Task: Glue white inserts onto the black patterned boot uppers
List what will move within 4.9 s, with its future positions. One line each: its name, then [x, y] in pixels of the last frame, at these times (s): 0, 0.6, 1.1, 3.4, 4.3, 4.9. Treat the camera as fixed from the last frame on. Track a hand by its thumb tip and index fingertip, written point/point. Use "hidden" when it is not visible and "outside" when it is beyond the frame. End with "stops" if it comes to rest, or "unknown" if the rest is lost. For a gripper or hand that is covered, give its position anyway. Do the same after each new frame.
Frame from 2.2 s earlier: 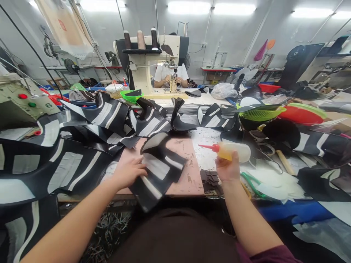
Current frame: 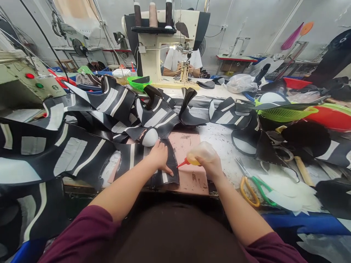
glue bottle with red nozzle: [199, 155] [202, 163] [216, 135] [221, 142] stops
black patterned boot upper: [145, 161] [146, 161] [149, 161] outside stops
black patterned boot upper: [190, 111] [190, 111] [190, 111] [190, 111] [186, 101] [189, 118]
white half-round insert: hidden hidden hidden hidden [278, 180] [275, 171]
left hand: [171, 174]/[167, 147] [173, 176]/[168, 147] [163, 159]/[166, 152] [189, 167]/[195, 163] [205, 115]/[202, 114] [173, 139]/[176, 142]
right hand: [194, 156]/[200, 150] [199, 165]/[203, 158] [214, 130]/[214, 133] [276, 210]/[282, 216] [288, 181]/[280, 183] [285, 172]/[293, 175]

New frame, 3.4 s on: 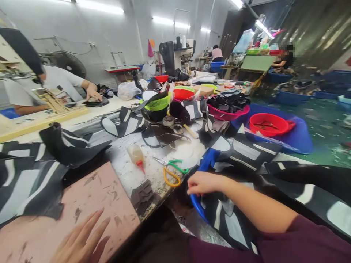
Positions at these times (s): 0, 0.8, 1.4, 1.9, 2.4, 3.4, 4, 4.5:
glue bottle with red nozzle: [135, 155] [135, 155] [135, 155] [135, 155] [135, 155] [135, 155] [138, 165] [132, 168]
black patterned boot upper: [71, 148] [60, 153] [63, 178] [72, 214] [76, 216] [80, 212] [56, 247] outside
white half-round insert: hidden [181, 163] [179, 156] [102, 233] [88, 257] [92, 257] outside outside
left hand: [99, 241]/[107, 224] [100, 151]/[96, 153] [42, 236]/[53, 234] outside outside outside/[97, 246] outside outside/[89, 239]
right hand: [189, 190]/[193, 192] [185, 159]/[184, 164] [183, 152]/[186, 151] [118, 217]/[125, 206] [100, 251]/[105, 249] outside/[85, 257] [132, 167]/[140, 158] unknown

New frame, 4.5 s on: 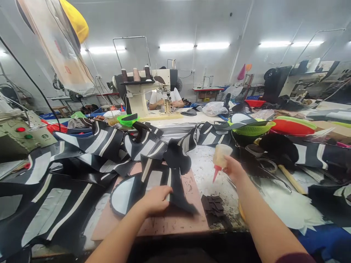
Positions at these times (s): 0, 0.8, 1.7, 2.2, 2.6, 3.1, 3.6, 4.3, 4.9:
glue bottle with red nozzle: [209, 166] [202, 164] [200, 165] [205, 182] [213, 191] [221, 200] [238, 185] [218, 178] [177, 162]
black patterned boot upper: [154, 186] [153, 191] [153, 190] [153, 187] [152, 186] [153, 185] [156, 215] [141, 205] [141, 211]
white half-round insert: [123, 196] [123, 192] [124, 192] [125, 190] [126, 190] [127, 190] [136, 182] [148, 172] [148, 175]
left hand: [167, 199]/[174, 193] [175, 208]/[182, 193] [175, 209]/[181, 193] [176, 208]/[181, 194] [176, 208]/[181, 195] [178, 206]/[177, 196] [131, 216]/[142, 218] [172, 228]/[166, 190] [173, 227]/[164, 190]

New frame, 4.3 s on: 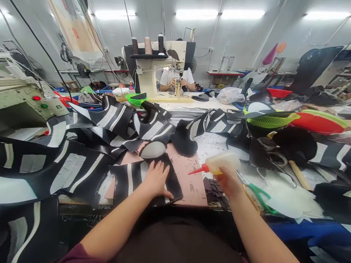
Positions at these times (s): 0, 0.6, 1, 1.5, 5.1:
glue bottle with red nozzle: [222, 163] [182, 145] [185, 147] [192, 156] [226, 155]
black patterned boot upper: [145, 178] [143, 181] [144, 180] [143, 180] outside
white half-round insert: [153, 150] [153, 153] [154, 152] [155, 152] outside
left hand: [172, 199]/[168, 168] [172, 198]/[167, 168] [171, 202]/[171, 174] [171, 201]/[172, 175] [191, 183]/[197, 173]
right hand: [219, 165]/[218, 160] [176, 148]/[184, 140] [179, 149]/[186, 143] [185, 158]/[191, 153] outside

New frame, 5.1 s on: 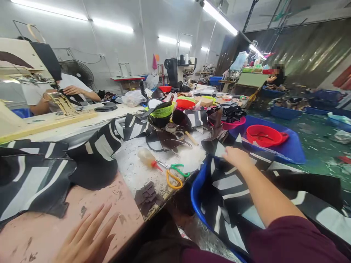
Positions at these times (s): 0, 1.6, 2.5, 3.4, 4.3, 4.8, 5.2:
black patterned boot upper: [250, 161] [208, 171] stops
black patterned boot upper: [98, 152] [94, 153] [86, 209] [102, 204] [97, 209] [94, 213] [92, 214]
white half-round insert: [220, 150] [223, 159] stops
white half-round insert: hidden [196, 159] [166, 165] [113, 247] outside [104, 252] [103, 243]
left hand: [111, 239]/[116, 216] [93, 184]/[96, 186] outside outside outside/[71, 262] outside outside
right hand: [222, 156]/[223, 155] [192, 161]/[193, 156] [168, 164]/[167, 155] [121, 237]/[128, 232] outside/[102, 261] outside [113, 232]/[113, 236]

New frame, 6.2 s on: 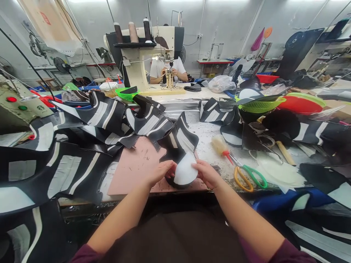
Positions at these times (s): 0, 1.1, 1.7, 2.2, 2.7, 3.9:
glue bottle with red nozzle: [219, 146] [219, 146] [219, 146] [219, 148] hidden [198, 135]
black patterned boot upper: [180, 146] [182, 148] [182, 148] [161, 163] [150, 161] [149, 162]
white half-round insert: [185, 170] [181, 176] [180, 177] [128, 165] [120, 162] [120, 163]
left hand: [175, 163]/[177, 172] [170, 174]/[168, 179] [179, 189]/[182, 174] [144, 176]/[147, 172] [178, 172]/[176, 163] [177, 180]/[178, 162]
right hand: [191, 163]/[191, 164] [190, 171]/[192, 171] [183, 184]/[179, 172] [215, 143]/[222, 143] unknown

